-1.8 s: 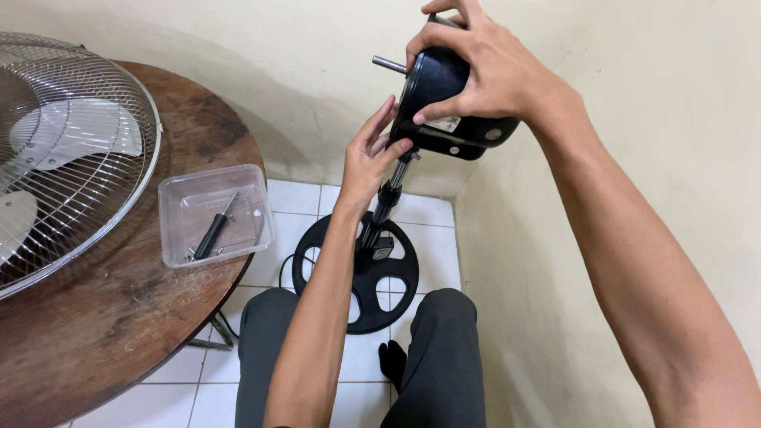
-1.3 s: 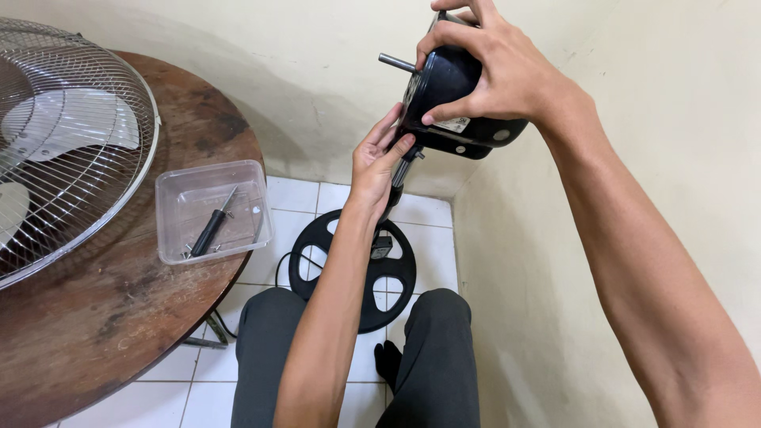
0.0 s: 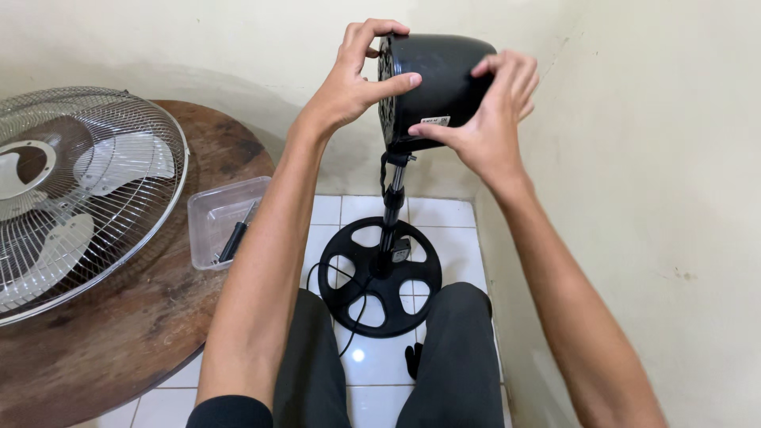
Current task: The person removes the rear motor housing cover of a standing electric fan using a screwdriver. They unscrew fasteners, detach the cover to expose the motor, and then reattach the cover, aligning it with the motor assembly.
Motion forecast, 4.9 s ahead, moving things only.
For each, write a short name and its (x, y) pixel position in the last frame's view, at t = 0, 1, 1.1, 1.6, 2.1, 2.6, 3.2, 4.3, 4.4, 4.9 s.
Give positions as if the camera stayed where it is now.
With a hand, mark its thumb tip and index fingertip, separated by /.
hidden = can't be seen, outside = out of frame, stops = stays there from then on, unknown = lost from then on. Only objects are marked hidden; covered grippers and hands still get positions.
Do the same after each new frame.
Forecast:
black fan motor head with cover: (435, 88) (427, 78) (430, 78) (432, 79) (434, 83) (435, 80) (428, 75) (417, 73) (412, 75) (410, 86)
left hand: (415, 84)/(404, 30) (419, 71)/(384, 21) (417, 73)/(387, 25) (415, 71)/(387, 24) (410, 74)/(389, 28) (403, 61)/(383, 24) (411, 66)/(387, 27) (394, 64)/(379, 41) (388, 56)/(382, 43) (416, 30)/(403, 13)
right hand: (411, 126)/(482, 68) (410, 146)/(419, 125) (402, 146)/(409, 120) (399, 149)/(402, 129) (411, 145)/(448, 109) (404, 133)/(479, 97) (387, 127)/(496, 60) (428, 106)/(470, 28) (441, 104)/(462, 36) (441, 110)/(452, 45)

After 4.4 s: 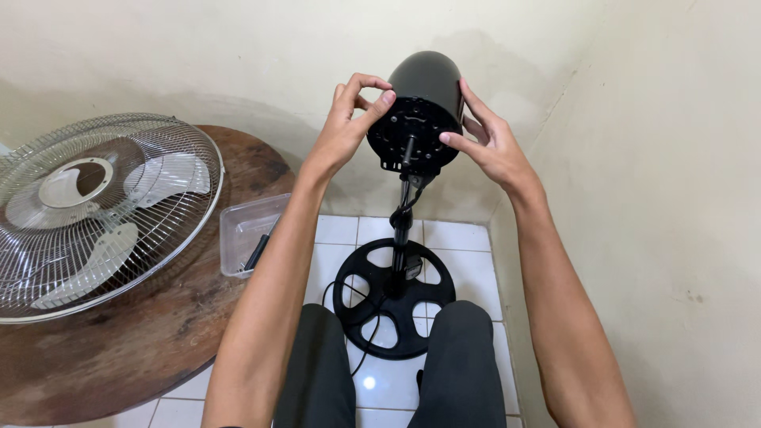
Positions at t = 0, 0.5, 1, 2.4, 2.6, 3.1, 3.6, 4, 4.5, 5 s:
black fan motor head with cover: (417, 113) (416, 123) (417, 122) (417, 123) (420, 122) (418, 125) (418, 121) (435, 126) (427, 132) (412, 136)
left hand: (393, 98)/(390, 86) (421, 74)/(411, 58) (423, 74)/(411, 56) (400, 63)/(382, 84) (402, 63)/(387, 80) (396, 63)/(370, 86) (408, 88)/(397, 68) (444, 106)/(432, 84) (415, 100)/(423, 72) (442, 145)/(434, 91)
right hand: (444, 138)/(464, 78) (443, 144)/(453, 87) (415, 148)/(428, 63) (420, 124)/(419, 86) (425, 126)/(425, 87) (425, 117)/(428, 88) (420, 114)/(427, 82) (480, 109)/(480, 77) (468, 100)/(460, 98) (445, 127)/(463, 71)

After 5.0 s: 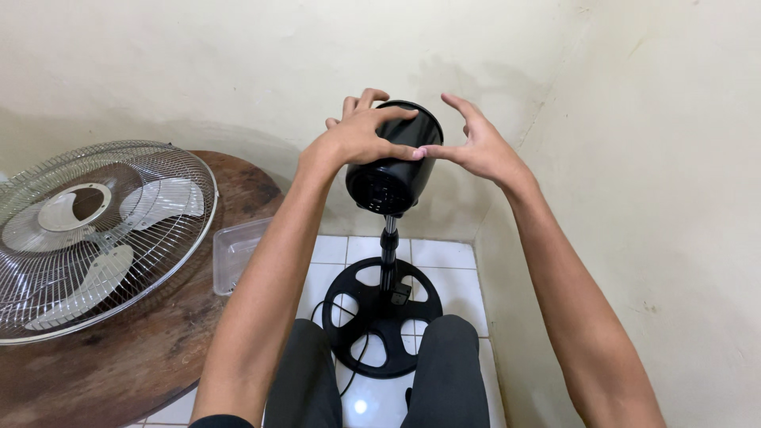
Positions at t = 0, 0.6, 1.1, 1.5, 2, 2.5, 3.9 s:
black fan motor head with cover: (392, 159) (393, 154) (401, 142) (398, 143) (401, 147) (409, 146) (415, 148)
left hand: (419, 167)/(412, 118) (410, 140)/(388, 120) (385, 146)/(403, 120) (373, 142)/(392, 123) (367, 137)/(380, 126) (388, 155)/(374, 112) (386, 153)/(376, 100)
right hand: (421, 151)/(437, 100) (431, 134)/(433, 116) (431, 129)/(429, 100) (441, 153)/(421, 114) (440, 177)/(430, 113) (406, 182)/(439, 116) (386, 200)/(443, 144)

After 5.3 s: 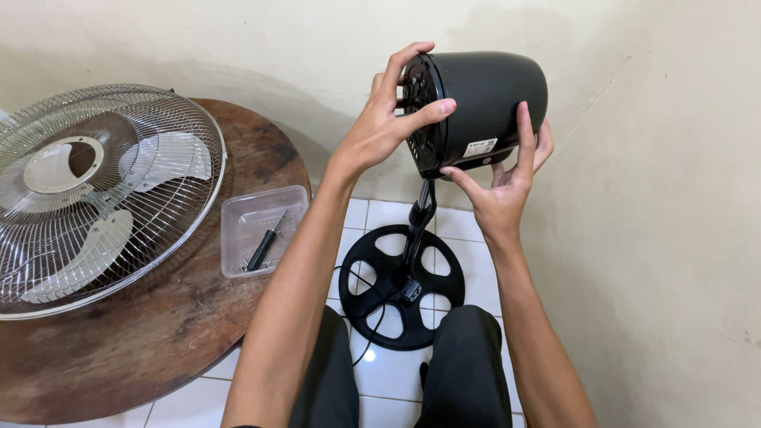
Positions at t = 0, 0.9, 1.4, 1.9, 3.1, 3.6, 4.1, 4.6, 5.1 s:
black fan motor head with cover: (473, 109) (476, 107) (471, 99) (457, 109) (453, 112) (456, 109) (455, 109) (459, 107) (463, 108)
left hand: (449, 113)/(427, 47) (456, 105)/(430, 43) (452, 104)/(419, 40) (423, 97)/(428, 58) (440, 114)/(428, 70) (437, 111)/(425, 71) (428, 112)/(422, 81) (413, 87)/(417, 67) (406, 81)/(415, 68)
right hand: (438, 172)/(522, 111) (437, 164)/(521, 101) (431, 145)/(525, 84) (449, 160)/(519, 79) (439, 146)/(470, 59) (442, 117)/(444, 74) (442, 119)/(447, 77) (494, 126)/(507, 57) (461, 172)/(508, 67)

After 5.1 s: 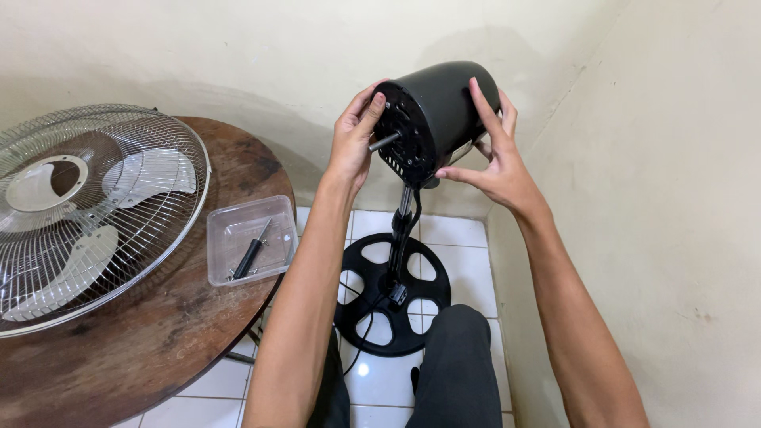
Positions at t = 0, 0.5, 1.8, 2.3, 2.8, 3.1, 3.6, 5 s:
left hand: (380, 95)/(388, 82) (375, 95)/(382, 84) (372, 97)/(375, 84) (380, 108)/(377, 98) (385, 112)/(380, 107) (381, 114)/(377, 111) (384, 120)/(374, 120) (366, 94)/(383, 91)
right hand: (436, 179)/(472, 80) (421, 177)/(462, 94) (427, 183)/(467, 119) (419, 178)/(441, 161) (424, 172)/(437, 166) (425, 173)/(454, 154) (448, 145)/(469, 130) (432, 189)/(446, 162)

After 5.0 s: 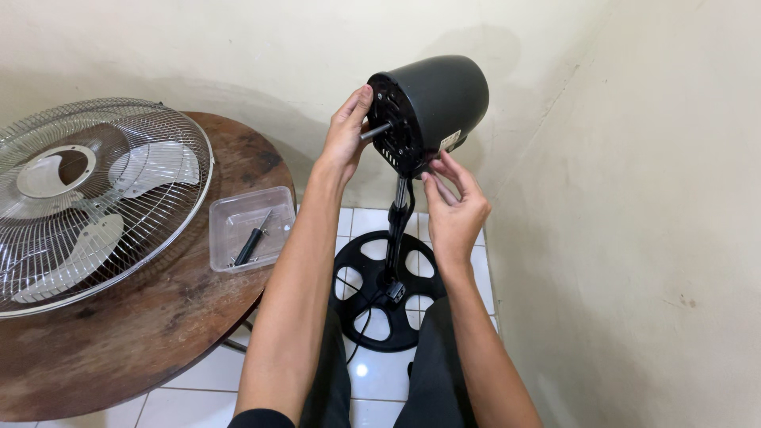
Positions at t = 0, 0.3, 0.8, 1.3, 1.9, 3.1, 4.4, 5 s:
left hand: (366, 87)/(382, 86) (369, 98)/(378, 94) (364, 92)/(378, 91) (396, 156)/(388, 125) (410, 154)/(392, 126) (370, 165)/(348, 135) (395, 121)/(387, 90) (377, 113)/(374, 84)
right hand: (428, 175)/(441, 149) (421, 172)/(442, 153) (429, 159)/(394, 129) (422, 150)/(407, 125) (418, 150)/(405, 130) (411, 150)/(415, 66) (466, 110)/(427, 78) (451, 115)/(450, 84)

